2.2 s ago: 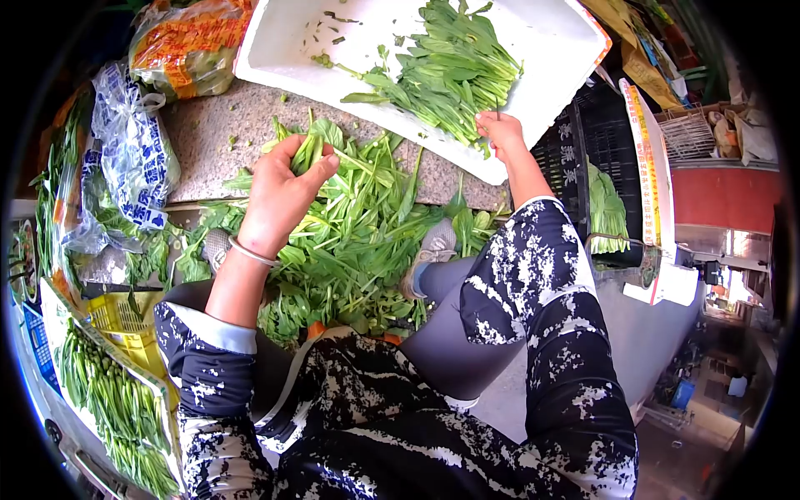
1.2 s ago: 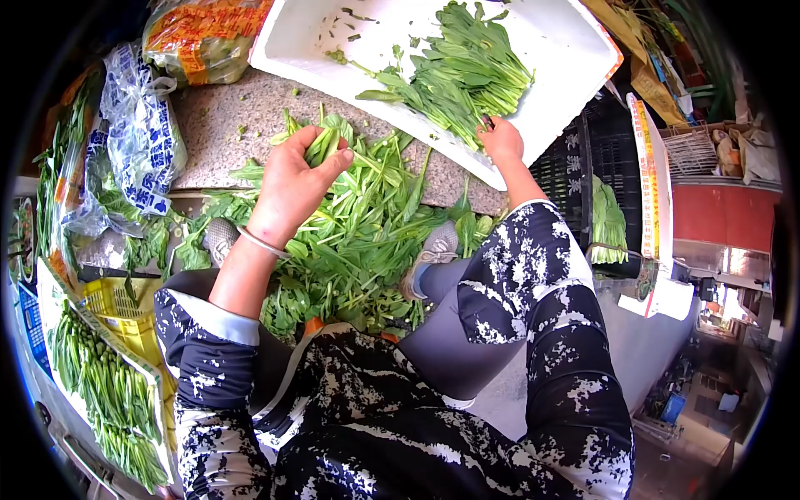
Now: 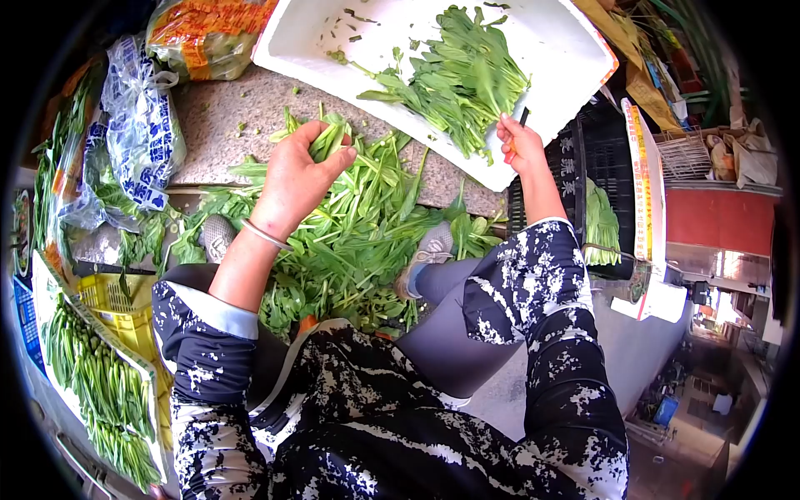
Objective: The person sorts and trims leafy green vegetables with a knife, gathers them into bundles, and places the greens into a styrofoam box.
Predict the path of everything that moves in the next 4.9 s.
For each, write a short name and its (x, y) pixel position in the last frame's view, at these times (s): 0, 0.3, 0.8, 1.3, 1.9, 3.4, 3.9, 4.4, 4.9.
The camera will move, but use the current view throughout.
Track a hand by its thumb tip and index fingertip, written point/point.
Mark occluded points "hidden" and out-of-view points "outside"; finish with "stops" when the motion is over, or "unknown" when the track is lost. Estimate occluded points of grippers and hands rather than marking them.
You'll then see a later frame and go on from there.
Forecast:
small knife with orange handle: (518, 131) (509, 118) (436, 162) (433, 180) (410, 168) (426, 145) (416, 200) (413, 190) (418, 153)
bunch of leafy green stalks: (328, 141) (326, 142) (340, 162) (334, 161) (329, 157) (337, 169) (345, 169) (339, 168) (344, 176)
left hand: (352, 153)/(343, 143) (353, 148)/(343, 142) (382, 170)/(376, 167) (375, 182)/(365, 157) (366, 172)/(363, 153) (368, 179)/(364, 176) (371, 185)/(365, 180) (362, 181)/(358, 174) (373, 190)/(363, 186)
right hand: (504, 112)/(504, 120) (488, 114)/(488, 123) (404, 173)/(412, 187) (412, 145)/(403, 168) (416, 149)/(383, 149) (412, 158)/(422, 151) (387, 169)/(378, 154) (377, 183)/(380, 176) (379, 167)/(375, 155)

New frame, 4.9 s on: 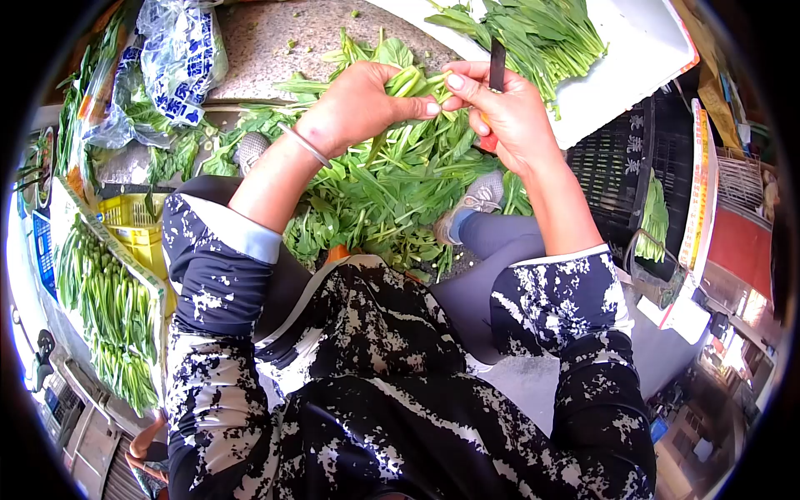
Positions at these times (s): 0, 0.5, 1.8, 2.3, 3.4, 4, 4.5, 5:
small knife with orange handle: (496, 77) (477, 80) (486, 110) (490, 123) (558, 88) (535, 83) (493, 75) (520, 129)
bunch of leafy green stalks: (408, 87) (409, 103) (398, 61) (396, 62) (401, 87) (401, 90) (436, 94) (420, 71)
left hand: (439, 107)/(427, 103) (432, 128)/(423, 120) (439, 79)/(422, 67) (437, 82)/(426, 65) (429, 104)/(424, 92) (421, 107)/(409, 93) (445, 107)/(434, 84) (464, 104)/(431, 89)
right hand: (450, 83)/(445, 72) (442, 101)/(434, 89) (474, 61)/(445, 68) (470, 68)/(440, 64) (550, 88)/(553, 90) (540, 94)/(545, 103) (463, 100)/(474, 109) (521, 68)/(484, 73)

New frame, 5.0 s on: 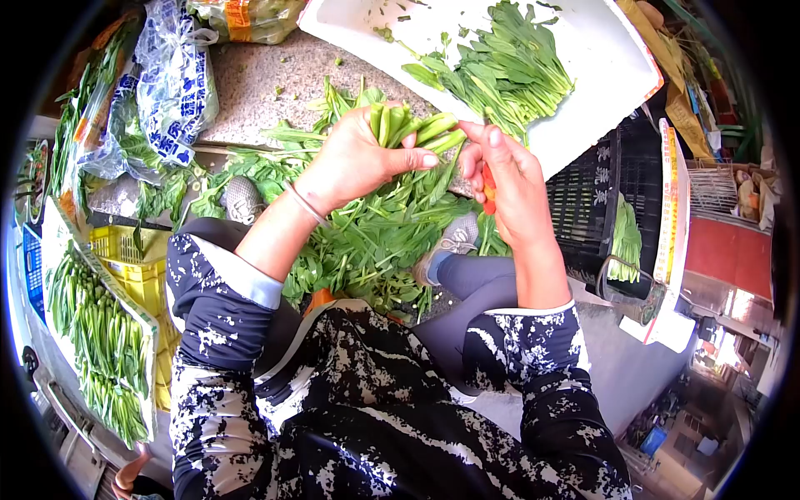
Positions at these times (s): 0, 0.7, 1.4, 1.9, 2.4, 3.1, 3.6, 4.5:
small knife with orange handle: (488, 185) (484, 177) (488, 154) (506, 134) (515, 124) (513, 130) (577, 101) (496, 153)
bunch of leafy green stalks: (400, 135) (400, 139) (407, 153) (406, 162) (387, 138) (387, 142) (389, 136) (408, 138)
left hand: (438, 164)/(409, 151) (436, 167)/(406, 156) (429, 188)/(415, 161) (422, 198)/(408, 151) (415, 163)/(398, 138) (413, 164)/(396, 141) (414, 162)/(398, 129) (436, 161)/(426, 147)
right hand: (488, 130)/(456, 134) (463, 153)/(453, 129) (447, 161)/(447, 141) (444, 142)/(437, 138) (511, 127)/(516, 130) (504, 137)/(511, 130) (550, 107)/(550, 102) (457, 172)/(457, 150)

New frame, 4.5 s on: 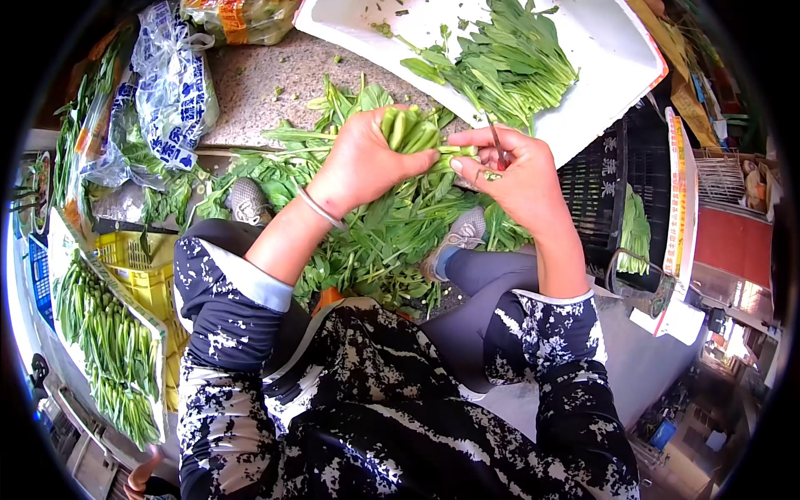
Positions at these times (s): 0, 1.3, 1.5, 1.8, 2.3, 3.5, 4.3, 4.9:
small knife with orange handle: (498, 147) (486, 163) (486, 146) (485, 126) (484, 101) hidden (494, 89) (453, 140)
bunch of leafy green stalks: (408, 135) (391, 135) (393, 138) (383, 134) (380, 116) (372, 117) (389, 117) (363, 114)
left hand: (437, 157)/(426, 144) (432, 147)/(421, 143) (428, 149)/(420, 139) (420, 147)/(407, 115) (402, 136)/(394, 118) (404, 120)/(397, 103) (401, 132)/(383, 101) (395, 127)/(385, 112)
right hand: (458, 169)/(458, 145) (450, 147)/(446, 123) (458, 144)/(446, 131) (476, 114)/(486, 121) (465, 100)/(466, 92) (519, 114)/(528, 115) (468, 97)/(470, 101) (422, 96)/(404, 108)

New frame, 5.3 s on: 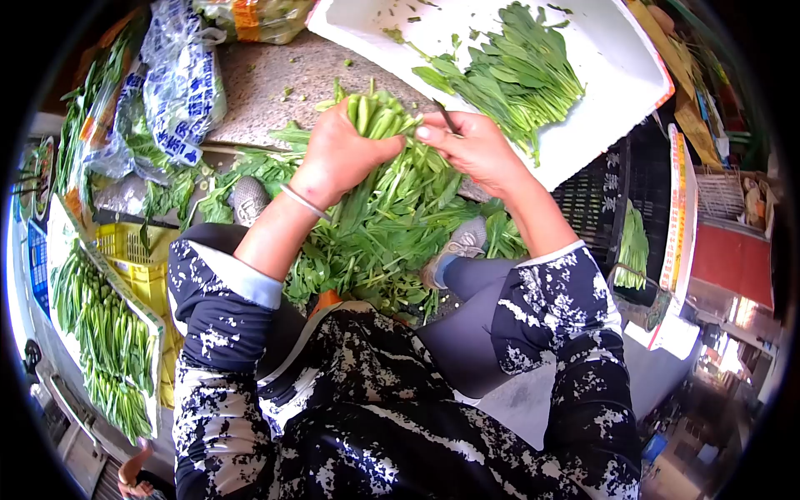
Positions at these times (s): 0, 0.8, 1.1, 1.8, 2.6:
small knife with orange handle: (446, 119) (496, 114) (507, 100) (527, 119) (516, 121)
bunch of leafy green stalks: (378, 125) (389, 127) (385, 128) (400, 138) (400, 136)
left hand: (402, 142)/(390, 120) (417, 137)/(414, 121) (417, 136)/(415, 118) (423, 162)/(415, 148) (420, 157)/(410, 145)
right hand: (416, 126)/(415, 122) (496, 119)/(496, 115) (506, 105)/(508, 100) (516, 117)/(518, 116) (515, 125)/(517, 115)

